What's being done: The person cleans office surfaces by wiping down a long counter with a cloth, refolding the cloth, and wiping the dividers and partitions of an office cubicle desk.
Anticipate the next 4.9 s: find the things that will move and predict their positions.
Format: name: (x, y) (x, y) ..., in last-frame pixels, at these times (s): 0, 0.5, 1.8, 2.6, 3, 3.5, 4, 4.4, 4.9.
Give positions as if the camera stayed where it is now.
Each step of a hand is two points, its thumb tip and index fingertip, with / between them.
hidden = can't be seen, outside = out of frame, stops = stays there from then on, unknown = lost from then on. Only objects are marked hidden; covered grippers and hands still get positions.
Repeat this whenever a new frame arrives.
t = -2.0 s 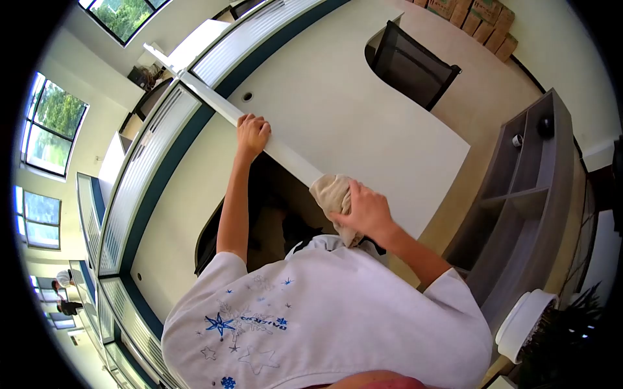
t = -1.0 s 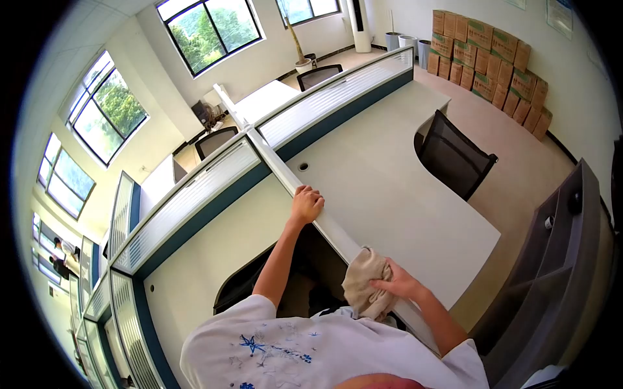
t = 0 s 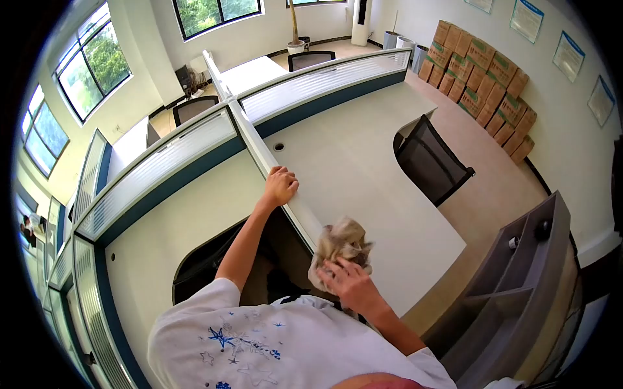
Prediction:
beige cleaning cloth: (341, 252) (330, 269) (336, 267) (326, 258) (333, 274) (325, 248) (305, 218) (359, 294) (308, 226)
right hand: (336, 281)/(324, 266) (344, 264)/(348, 256) (347, 279)/(356, 269) (328, 279)/(337, 251) (337, 284)/(346, 256) (333, 272)/(350, 248) (303, 238)/(323, 214) (361, 318)/(384, 293) (315, 254)/(328, 225)

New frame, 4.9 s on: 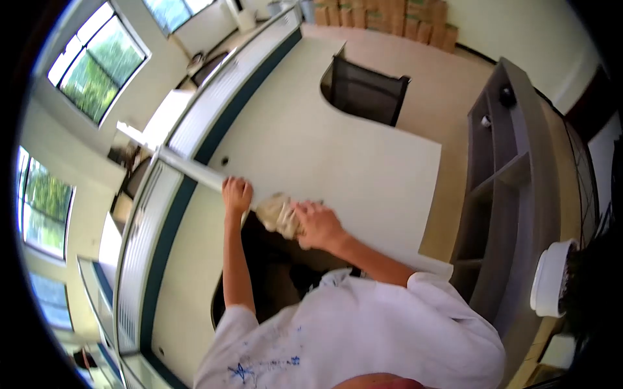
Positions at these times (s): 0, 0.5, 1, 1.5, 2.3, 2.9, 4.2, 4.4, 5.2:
beige cleaning cloth: (279, 215) (340, 237) (330, 238) (331, 233) (367, 157) (290, 176) (211, 152) (225, 159) (275, 136)
left hand: (247, 183)/(247, 190) (248, 183)/(248, 188) (248, 184)/(248, 189) (247, 184)/(248, 190) (306, 191)/(325, 162) (253, 171)/(239, 150) (199, 205)/(183, 156) (231, 171)/(211, 113) (332, 179)/(319, 133)
right hand: (302, 236)/(296, 203) (361, 249)/(346, 223) (361, 227)/(349, 206) (360, 234)/(351, 210) (410, 117)/(374, 111) (350, 128)/(351, 131) (210, 108)/(152, 90) (184, 106)/(138, 98) (232, 74)/(211, 42)

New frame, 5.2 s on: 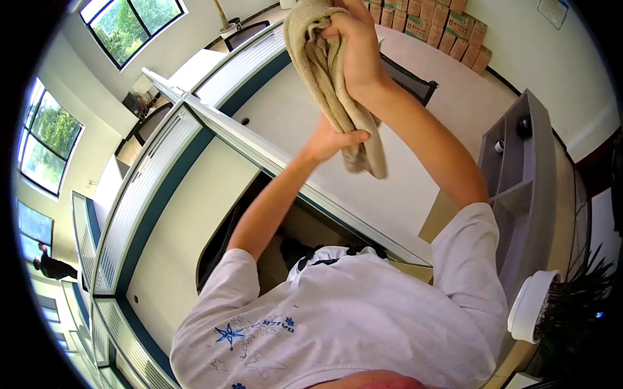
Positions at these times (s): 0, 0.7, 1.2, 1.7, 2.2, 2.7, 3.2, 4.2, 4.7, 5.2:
beige cleaning cloth: (331, 83) (356, 142) (360, 191) (352, 197) (329, 195) (313, 184) (318, 199) (346, 211) (310, 179) (354, 208)
left hand: (366, 134)/(360, 97) (354, 133)/(335, 84) (342, 206)/(346, 171) (335, 218)/(330, 186) (293, 134)/(286, 136) (262, 122)/(259, 130) (260, 124)/(257, 133) stops
right hand: (318, 22)/outside (369, 186)/(368, 120) (380, 201)/(369, 182) (363, 215)/(362, 169) (322, 203)/(334, 173) (308, 193)/(317, 160) (320, 202)/(328, 177) (338, 205)/(350, 190) (290, 178)/(304, 164) (339, 206)/(354, 191)

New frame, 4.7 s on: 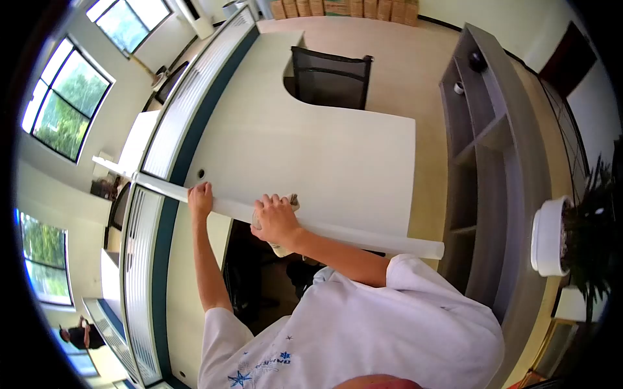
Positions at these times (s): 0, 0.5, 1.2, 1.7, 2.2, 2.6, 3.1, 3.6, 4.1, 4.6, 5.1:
beige cleaning cloth: (274, 222) (328, 235) (328, 237) (274, 228) (298, 237) (269, 234) (313, 240) (296, 236) (294, 234) (315, 236) (291, 230)
right hand: (254, 229)/(261, 208) (312, 239)/(321, 218) (317, 241)/(321, 219) (264, 228)/(265, 208) (280, 231)/(289, 212) (254, 226)/(261, 205) (308, 245)/(310, 212) (297, 246)/(304, 205) (293, 241)/(295, 211) (322, 252)/(325, 215) (288, 244)/(294, 209)

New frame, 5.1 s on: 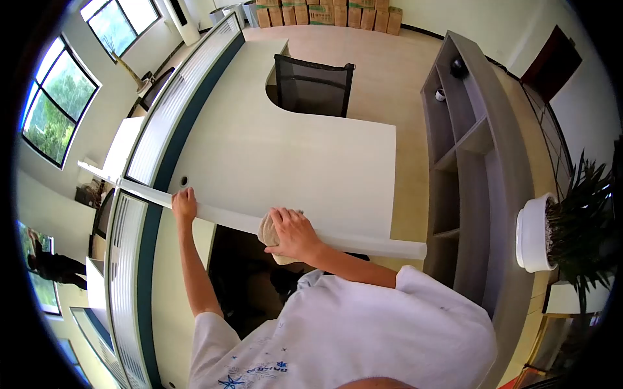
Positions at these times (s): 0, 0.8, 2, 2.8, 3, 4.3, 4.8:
beige cleaning cloth: (274, 234) (287, 240) (286, 247) (295, 250) (310, 252) (297, 244) (313, 245)
right hand: (272, 249)/(277, 213) (286, 249)/(288, 218) (272, 241)/(278, 216) (281, 240)/(285, 218) (309, 247)/(309, 224) (287, 241)/(286, 217) (308, 245)/(306, 226)

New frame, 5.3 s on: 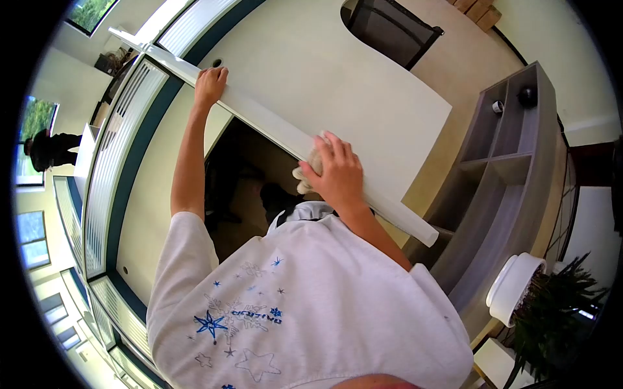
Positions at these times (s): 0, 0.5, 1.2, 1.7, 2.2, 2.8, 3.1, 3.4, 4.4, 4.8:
beige cleaning cloth: (311, 168) (296, 156) (311, 175) (330, 186) (286, 158) (357, 196) (350, 191) (349, 189) (354, 184) (332, 167)
left hand: (224, 69)/(222, 76) (224, 68)/(222, 76) (224, 68)/(223, 77) (226, 69)/(225, 74) (226, 70)/(226, 76) (236, 76)/(227, 83) (269, 116)/(254, 102) (281, 134)/(265, 110) (240, 64)/(228, 68) (220, 66)/(221, 72)
right hand: (307, 163)/(320, 141) (289, 152)/(302, 130) (300, 157)/(314, 138) (321, 176)/(340, 153) (276, 145)/(294, 125) (347, 191)/(367, 175) (340, 184)/(360, 171) (339, 183)/(358, 170) (343, 184)/(361, 169) (309, 163)/(327, 150)

